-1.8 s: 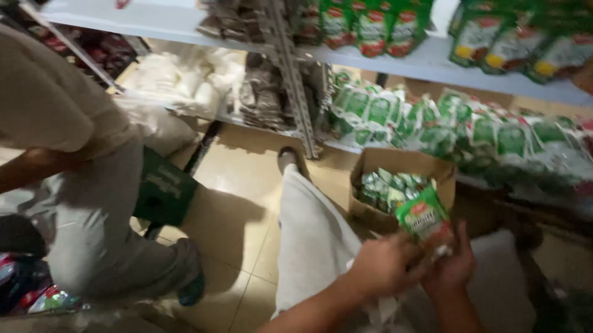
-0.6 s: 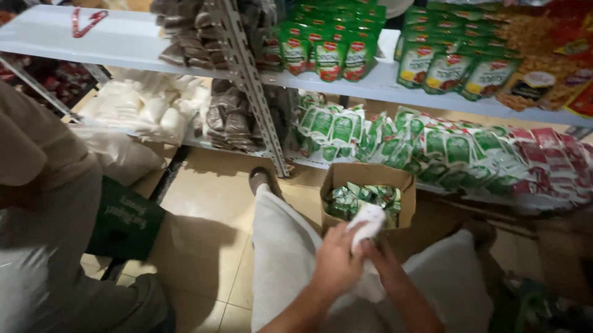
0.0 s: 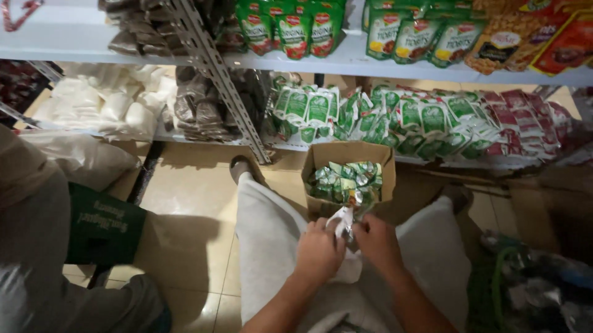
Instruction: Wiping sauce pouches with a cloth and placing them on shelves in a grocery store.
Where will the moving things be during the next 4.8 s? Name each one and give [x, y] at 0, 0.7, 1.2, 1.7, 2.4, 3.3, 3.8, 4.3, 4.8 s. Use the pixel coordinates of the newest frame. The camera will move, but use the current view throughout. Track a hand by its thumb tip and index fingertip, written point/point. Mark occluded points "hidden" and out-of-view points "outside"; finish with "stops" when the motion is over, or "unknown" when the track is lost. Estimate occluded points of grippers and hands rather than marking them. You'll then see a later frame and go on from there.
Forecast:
white wiping cloth: [345, 240] [339, 227] [378, 237] [354, 204] [349, 194] [355, 194] [358, 193] [354, 193] [356, 200]
green Del Monte tomato sauce pouch: [350, 231] [350, 218] [364, 214] [370, 225] [377, 207] [372, 219] [373, 219] [369, 222] [371, 225]
left hand: [339, 237]/[336, 219] [339, 231]/[335, 215] [364, 253]/[372, 225] [354, 219]/[353, 201] [354, 212]/[351, 198] [355, 197]/[352, 191] [358, 201]/[357, 189] [356, 206]/[356, 190] [362, 216]/[363, 200]
right hand: [354, 226]/[362, 231] [341, 225]/[349, 234] [384, 208]/[358, 204] [370, 223]/[371, 201] [394, 202]/[374, 189] [385, 211]/[365, 200] [393, 213]/[374, 203] stops

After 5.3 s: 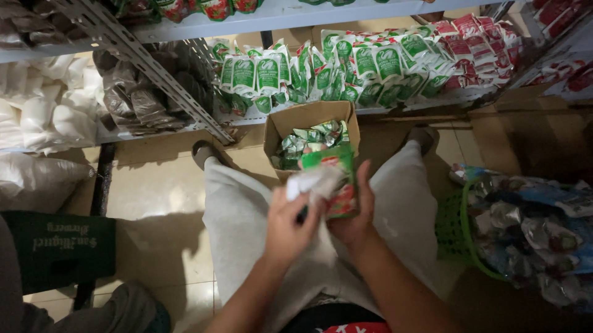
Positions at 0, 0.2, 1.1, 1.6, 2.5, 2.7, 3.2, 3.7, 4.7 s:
white wiping cloth: [315, 185] [318, 181] [303, 164] [292, 157] [331, 190] [309, 167] [307, 160] [327, 186] [327, 172]
green Del Monte tomato sauce pouch: [334, 181] [337, 184] [332, 184] [326, 184] [318, 176] [323, 196] [319, 195] [317, 175] [333, 198]
left hand: [318, 203]/[314, 194] [318, 202]/[318, 185] [309, 183]/[304, 170] [298, 170]/[297, 157] [332, 205]/[335, 191] [311, 179]/[308, 166] [311, 174]/[306, 162] [326, 203]/[325, 194] [327, 193]/[329, 180]
right hand: [370, 158]/[320, 149] [354, 171]/[327, 162] [348, 172]/[329, 166] [346, 173]/[322, 166] [342, 171]/[318, 157] [313, 196]/[309, 180] [324, 181]/[306, 178] [349, 178]/[326, 173] [317, 204]/[320, 178]

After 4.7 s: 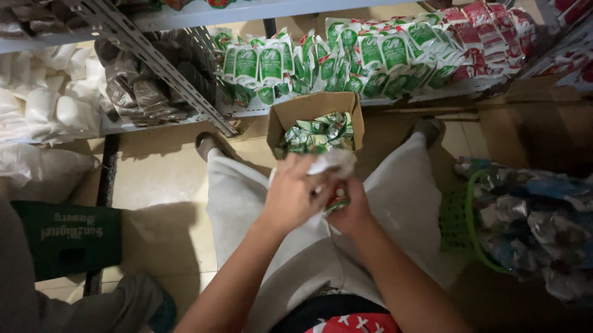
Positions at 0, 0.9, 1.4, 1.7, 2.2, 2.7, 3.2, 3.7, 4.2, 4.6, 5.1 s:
white wiping cloth: [331, 166] [334, 191] [309, 175] [332, 195] [319, 174] [307, 220] [309, 216] [297, 162] [300, 162] [318, 183] [296, 148]
green Del Monte tomato sauce pouch: [336, 192] [319, 170] [332, 184] [320, 171] [332, 185] [312, 174] [326, 173] [325, 173] [326, 176] [333, 171] [333, 175]
left hand: [331, 188]/[333, 175] [327, 213]/[327, 205] [309, 189]/[308, 177] [329, 209]/[334, 201] [320, 192]/[321, 179] [306, 194]/[309, 186] [304, 190]/[311, 180] [306, 180]/[304, 166] [311, 171]/[306, 155] [326, 189]/[320, 177] [305, 159]/[298, 145]
right hand: [320, 199]/[324, 172] [343, 167]/[320, 160] [347, 165]/[320, 152] [347, 170]/[322, 163] [346, 167]/[320, 163] [342, 160]/[348, 139] [358, 160]/[337, 152] [349, 170]/[324, 165] [346, 176]/[328, 167] [357, 167]/[340, 160] [353, 170]/[329, 160]

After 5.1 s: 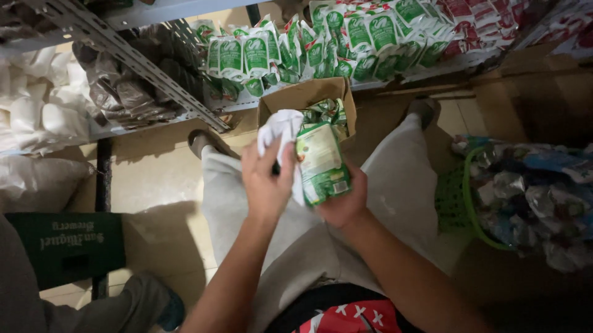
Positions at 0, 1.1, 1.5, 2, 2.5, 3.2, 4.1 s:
white wiping cloth: [281, 139] [285, 167] [314, 173] [328, 175] [293, 156] [294, 157] [287, 151]
green Del Monte tomato sauce pouch: [322, 164] [317, 167] [323, 155] [308, 152] [325, 162] [321, 168] [311, 171]
left hand: [290, 149]/[283, 136] [297, 169]/[293, 153] [324, 186]/[320, 171] [324, 194]/[325, 177] [305, 164]/[299, 148] [293, 149]/[293, 134] [291, 147]/[291, 134]
right hand: [342, 157]/[317, 149] [337, 159]/[313, 155] [347, 152]/[326, 147] [336, 163]/[325, 158] [339, 150]/[317, 148] [336, 156]/[315, 150] [323, 157]/[305, 156]

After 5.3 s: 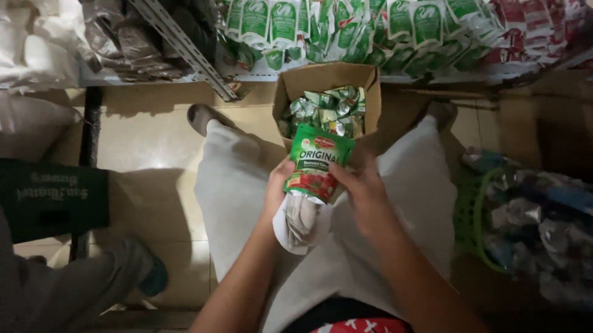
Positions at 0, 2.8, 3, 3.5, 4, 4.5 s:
white wiping cloth: [298, 222] hidden hidden [289, 166] [295, 165] [285, 149]
green Del Monte tomato sauce pouch: [317, 165] outside outside hidden hidden hidden
left hand: [290, 163]/[307, 152] [292, 116]/[298, 113] [295, 112]/[300, 109] [287, 153]/[294, 151] [296, 156]/[297, 152] [284, 144]/[287, 144]
right hand: [337, 168]/[353, 149] outside outside [358, 117]/[354, 122] [304, 117]/[305, 112] [295, 110]/[298, 97]

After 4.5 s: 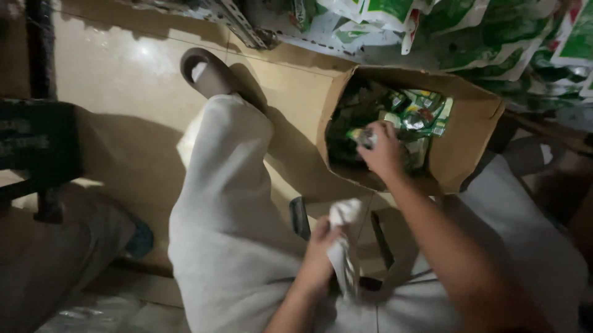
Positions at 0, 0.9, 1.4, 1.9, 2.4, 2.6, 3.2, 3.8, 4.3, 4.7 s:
white wiping cloth: [344, 239] outside hidden hidden outside outside outside outside outside outside
green Del Monte tomato sauce pouch: [363, 138] outside outside outside outside outside outside outside outside outside
left hand: [344, 233]/[346, 227] outside unknown
right hand: [360, 150]/[369, 132] outside outside outside outside outside outside outside outside outside

